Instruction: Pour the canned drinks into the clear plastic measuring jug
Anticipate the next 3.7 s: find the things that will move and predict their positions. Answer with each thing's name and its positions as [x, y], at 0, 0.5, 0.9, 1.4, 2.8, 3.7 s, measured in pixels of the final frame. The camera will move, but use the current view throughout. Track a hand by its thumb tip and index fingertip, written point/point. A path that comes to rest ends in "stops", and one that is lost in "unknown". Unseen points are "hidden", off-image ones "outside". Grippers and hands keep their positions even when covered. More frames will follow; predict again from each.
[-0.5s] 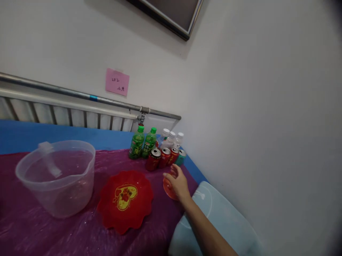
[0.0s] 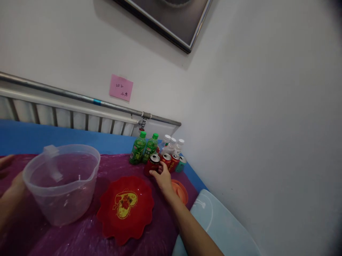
red can with black rim: [153, 164] [151, 162] [141, 149] [106, 144] [89, 156] [91, 152]
right hand: [150, 170]/[158, 161] [146, 166]/[153, 160] [136, 158]/[142, 142] [115, 146]/[103, 131] [86, 149]/[77, 147] [88, 147]/[80, 143]

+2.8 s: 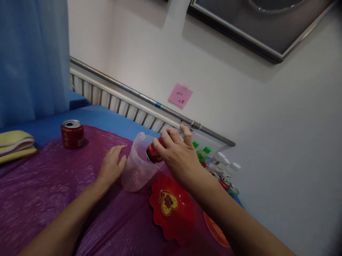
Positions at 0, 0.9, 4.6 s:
red can with black rim: [157, 150] [157, 147] [90, 142]
left hand: [124, 155]/[127, 147] [124, 154]/[126, 145] [118, 155]/[116, 150]
right hand: [163, 145]/[156, 141] [165, 144]/[158, 139] [202, 180]/[207, 177]

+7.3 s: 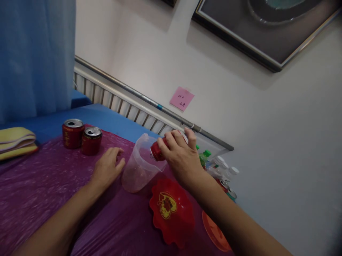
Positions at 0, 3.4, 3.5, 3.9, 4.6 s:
red drink can: [160, 149] hidden hidden [106, 148] [106, 148]
red drink can: [224, 185] [218, 184] [218, 184] [217, 185] [175, 147]
right hand: [167, 146]/[160, 140] [207, 183]/[215, 183] [212, 181]/[215, 181] [209, 185]/[213, 181] [182, 150]/[175, 138]

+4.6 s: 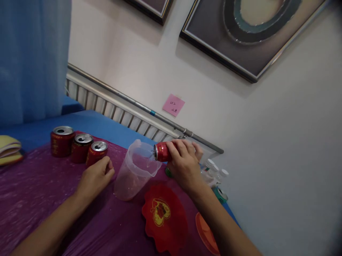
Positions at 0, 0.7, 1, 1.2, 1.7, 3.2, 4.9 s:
red drink can: [165, 151] [155, 153] [153, 153] [153, 153] [152, 154] [183, 202] [112, 163]
clear plastic measuring jug: [135, 171] [135, 171] [135, 171] [135, 171] [136, 167] [142, 173] [142, 173]
left hand: [112, 168]/[109, 171] [114, 170]/[111, 173] [116, 171]/[113, 174] [117, 171]/[113, 175] [134, 184]/[126, 152] [131, 197]/[129, 174] unknown
right hand: [172, 155]/[166, 143] [159, 151]/[154, 144] [158, 151]/[152, 146] [157, 150]/[151, 146] [156, 150]/[151, 147] [173, 209]/[184, 179] [219, 224]/[222, 214]

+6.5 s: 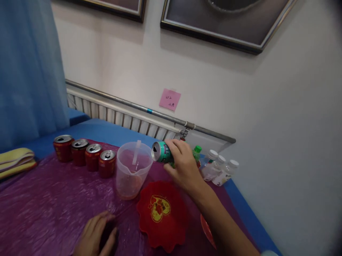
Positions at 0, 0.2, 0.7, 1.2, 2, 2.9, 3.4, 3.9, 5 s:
teal drink can: [164, 152] [157, 149] [147, 150] [146, 151] [146, 152] [184, 168] [198, 166] [198, 167] [195, 165]
clear plastic measuring jug: [133, 170] [133, 170] [133, 170] [133, 170] [133, 170] [133, 170] [133, 170] [133, 170] [150, 189]
red scalloped plate with gold heart: [162, 213] [162, 213] [162, 213] [162, 213] [162, 213] [166, 214] [190, 220] [194, 223] [194, 223]
left hand: [114, 228]/[115, 218] [115, 230]/[116, 219] [114, 232]/[117, 223] [112, 235]/[116, 226] [113, 237]/[117, 228] [149, 223]/[141, 208] [171, 221]/[159, 211] [137, 172]/[126, 154] [167, 207]/[134, 189]
right hand: [169, 161]/[163, 141] [163, 155]/[153, 140] [154, 150]/[142, 142] [152, 151]/[142, 146] [149, 151]/[142, 147] [180, 178]/[186, 156] [196, 177]/[200, 155] stops

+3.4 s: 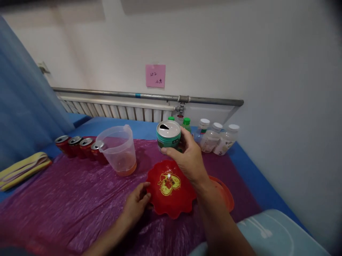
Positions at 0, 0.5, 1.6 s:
clear plastic measuring jug: [119, 151] [119, 151] [124, 165]
left hand: [154, 190]/[151, 184] [112, 154]/[103, 141] [123, 177]/[108, 167]

